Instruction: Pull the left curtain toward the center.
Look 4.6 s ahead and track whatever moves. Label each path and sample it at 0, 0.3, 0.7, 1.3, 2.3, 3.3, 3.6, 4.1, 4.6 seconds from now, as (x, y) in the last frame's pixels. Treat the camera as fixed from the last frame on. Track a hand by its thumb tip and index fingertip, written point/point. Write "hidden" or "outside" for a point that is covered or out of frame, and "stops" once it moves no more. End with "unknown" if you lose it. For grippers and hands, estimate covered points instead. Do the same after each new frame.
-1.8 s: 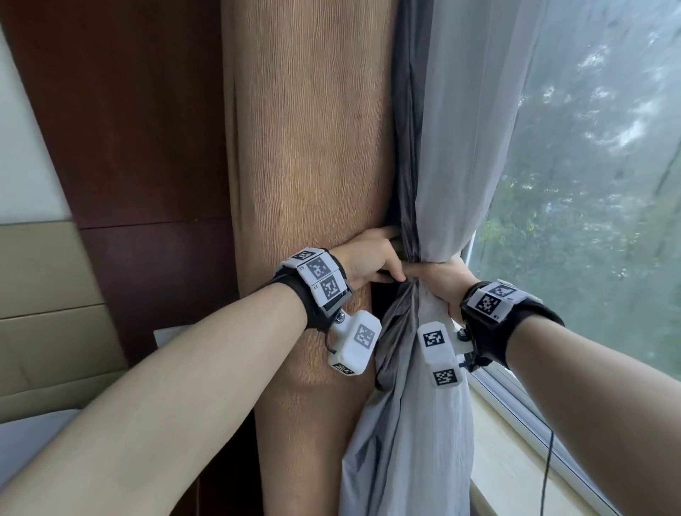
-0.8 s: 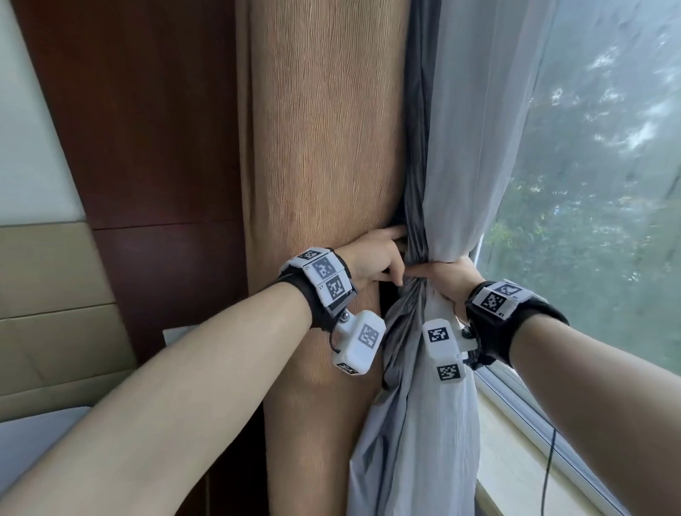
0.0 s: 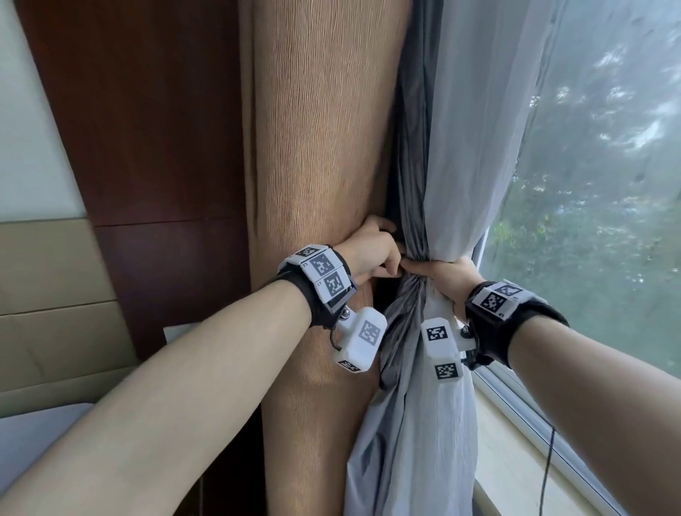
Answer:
left hand: (387, 273)/(402, 235) (386, 275)/(399, 240) (403, 282)/(422, 249) (392, 276)/(402, 253) (389, 275)/(400, 235) (403, 276)/(404, 244) (401, 272)/(414, 243) (406, 272)/(421, 238) (407, 287)/(419, 241)
right hand: (400, 262)/(413, 252) (401, 264)/(414, 253) (397, 272)/(403, 256) (391, 269)/(400, 257) (399, 266)/(413, 253) (391, 273)/(396, 255) (396, 272)/(403, 259) (402, 264)/(415, 253) (403, 270)/(412, 259)

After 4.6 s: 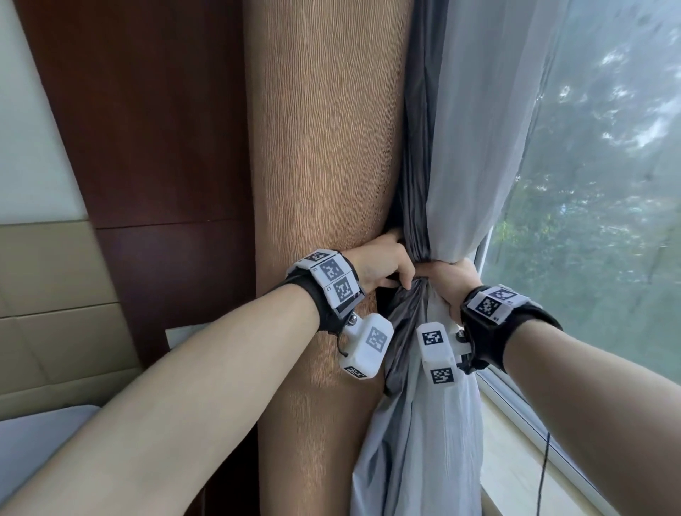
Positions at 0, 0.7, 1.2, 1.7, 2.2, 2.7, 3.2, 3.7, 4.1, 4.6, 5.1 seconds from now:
left hand: (410, 290)/(422, 243) (391, 285)/(402, 256) (391, 283)/(412, 247) (410, 277)/(407, 252) (398, 279)/(403, 260) (403, 287)/(411, 254) (398, 279)/(406, 250) (412, 284)/(414, 257) (408, 283)/(417, 251) (407, 280)/(409, 254) (419, 284)/(410, 261)
right hand: (405, 272)/(415, 261) (389, 275)/(394, 261) (397, 274)/(398, 256) (401, 277)/(400, 258) (394, 274)/(395, 256) (396, 274)/(397, 259) (393, 267)/(398, 252) (405, 276)/(403, 264) (403, 278)/(402, 263) (402, 279)/(398, 265) (408, 276)/(407, 266)

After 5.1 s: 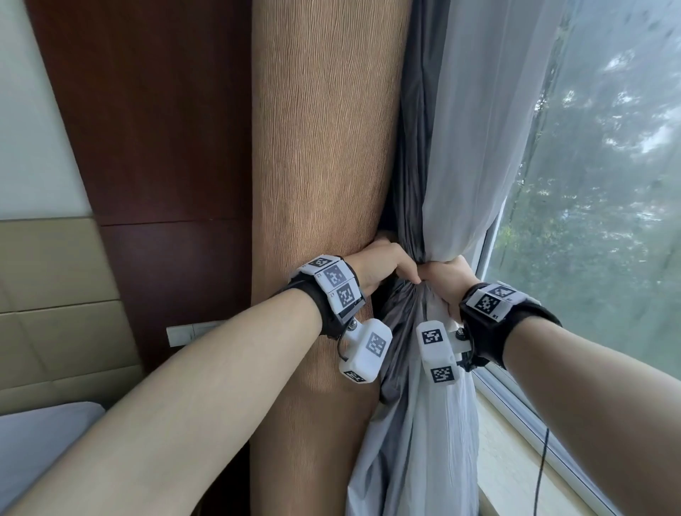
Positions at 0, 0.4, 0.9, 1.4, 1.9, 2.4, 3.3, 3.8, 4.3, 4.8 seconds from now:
left hand: (425, 287)/(415, 263) (422, 278)/(424, 260) (420, 286)/(424, 243) (421, 280)/(423, 264) (426, 272)/(429, 245) (419, 276)/(414, 262) (417, 280)/(421, 260) (420, 279)/(421, 259) (430, 282)/(418, 269) (424, 286)/(417, 264)
right hand: (413, 278)/(412, 269) (414, 279)/(412, 263) (416, 276)/(417, 271) (403, 280)/(404, 259) (403, 268)/(412, 263) (409, 276)/(412, 259) stops

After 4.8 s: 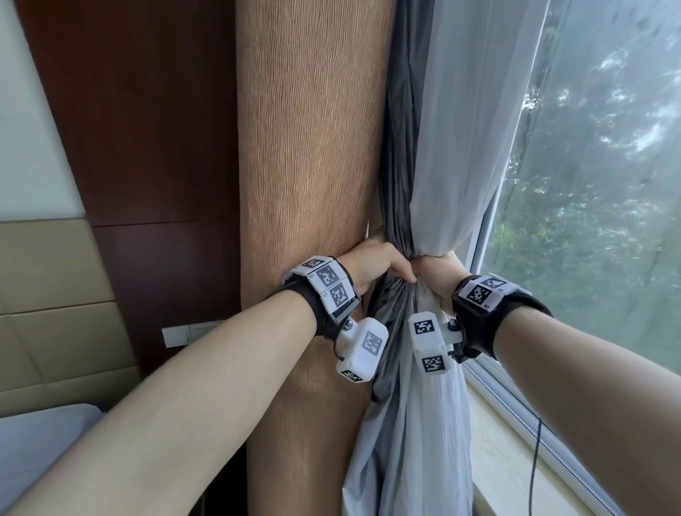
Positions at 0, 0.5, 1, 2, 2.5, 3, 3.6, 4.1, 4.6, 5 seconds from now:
grey sheer curtain: (424, 250) (426, 252) (420, 251) (389, 250) (377, 247) (386, 249) (382, 250) (380, 249) (388, 249) (381, 245)
brown curtain: (309, 223) (309, 223) (309, 223) (258, 225) (254, 222) (247, 226) (269, 232) stops
left hand: (415, 284)/(409, 262) (412, 295)/(419, 278) (383, 294)/(391, 242) (335, 233)/(326, 229) (320, 236)/(283, 203) (341, 252)/(310, 257) (342, 254)/(329, 262) (338, 282)/(336, 278) (321, 237)/(311, 225) (319, 236)/(299, 225)
right hand: (406, 273)/(409, 269) (394, 273)/(399, 264) (383, 257)/(394, 251) (357, 263)/(371, 261) (343, 275)/(353, 268) (358, 261)/(358, 263) (329, 262)/(348, 255) (332, 271)/(341, 259) (342, 263)/(357, 256) (338, 262)/(354, 257)

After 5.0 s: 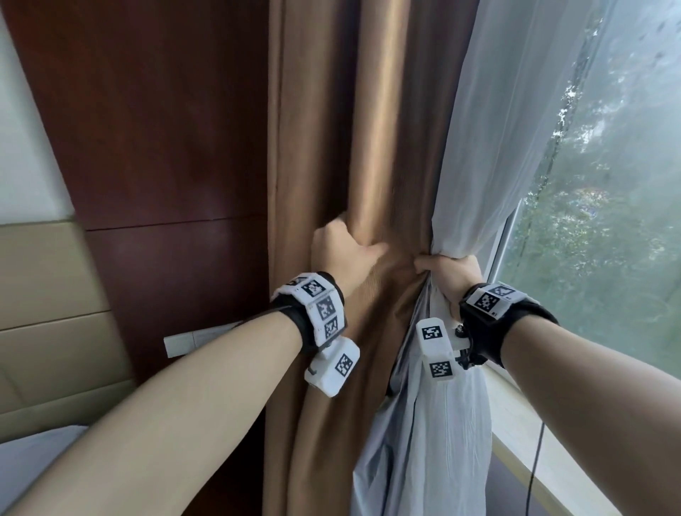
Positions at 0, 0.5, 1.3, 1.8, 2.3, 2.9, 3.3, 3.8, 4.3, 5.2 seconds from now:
brown curtain: (349, 239) (352, 242) (353, 240) (352, 237) (350, 236) (354, 236) (359, 236) (357, 235) (361, 241) (364, 234)
left hand: (390, 242)/(363, 230) (408, 287)/(398, 275) (398, 271)/(364, 224) (407, 286)/(416, 228) (416, 287)/(402, 242) (417, 266)/(408, 246) (426, 276)/(405, 242) (420, 280)/(390, 267) (419, 280)/(400, 272) (410, 272)/(402, 236)
right hand: (412, 269)/(418, 261) (408, 278)/(407, 264) (398, 257)/(417, 248) (397, 258)/(409, 247) (400, 264)/(402, 250) (393, 261)/(404, 243) (401, 260)/(406, 246) (398, 263)/(402, 246) (399, 262)/(408, 245) (407, 268)/(419, 248)

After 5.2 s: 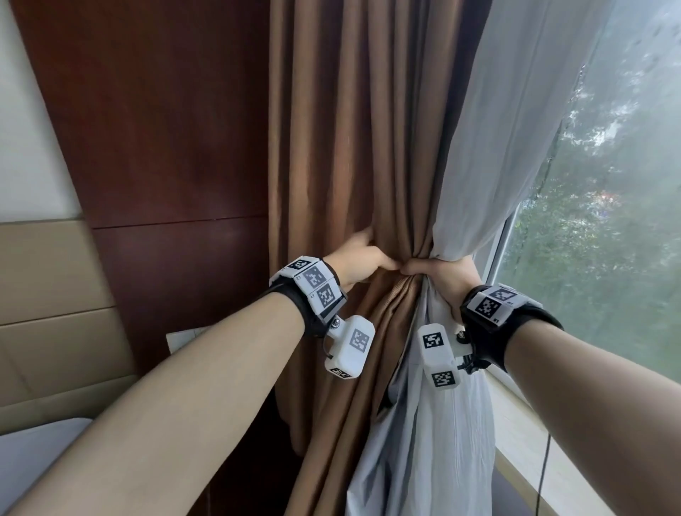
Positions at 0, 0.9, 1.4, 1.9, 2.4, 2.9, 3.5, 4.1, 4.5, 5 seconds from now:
grey sheer curtain: (455, 251) (450, 254) (449, 253) (452, 252) (460, 251) (448, 250) (444, 250) (440, 250) (441, 248) (445, 250)
left hand: (400, 274)/(395, 238) (405, 264)/(388, 242) (411, 266)/(394, 255) (419, 282)/(408, 275) (381, 251)/(359, 230) (418, 293)/(396, 265) (408, 284)/(373, 252) (403, 282)/(389, 254) (406, 282)/(382, 256) (398, 293)/(400, 280)
right hand: (398, 270)/(411, 250) (393, 275)/(398, 251) (395, 271)/(401, 249) (403, 265)/(407, 256) (404, 269)/(416, 250) (393, 259)/(403, 241) (388, 256)/(398, 239) (381, 254)/(391, 238) (379, 258)/(385, 239) (388, 262)/(383, 245)

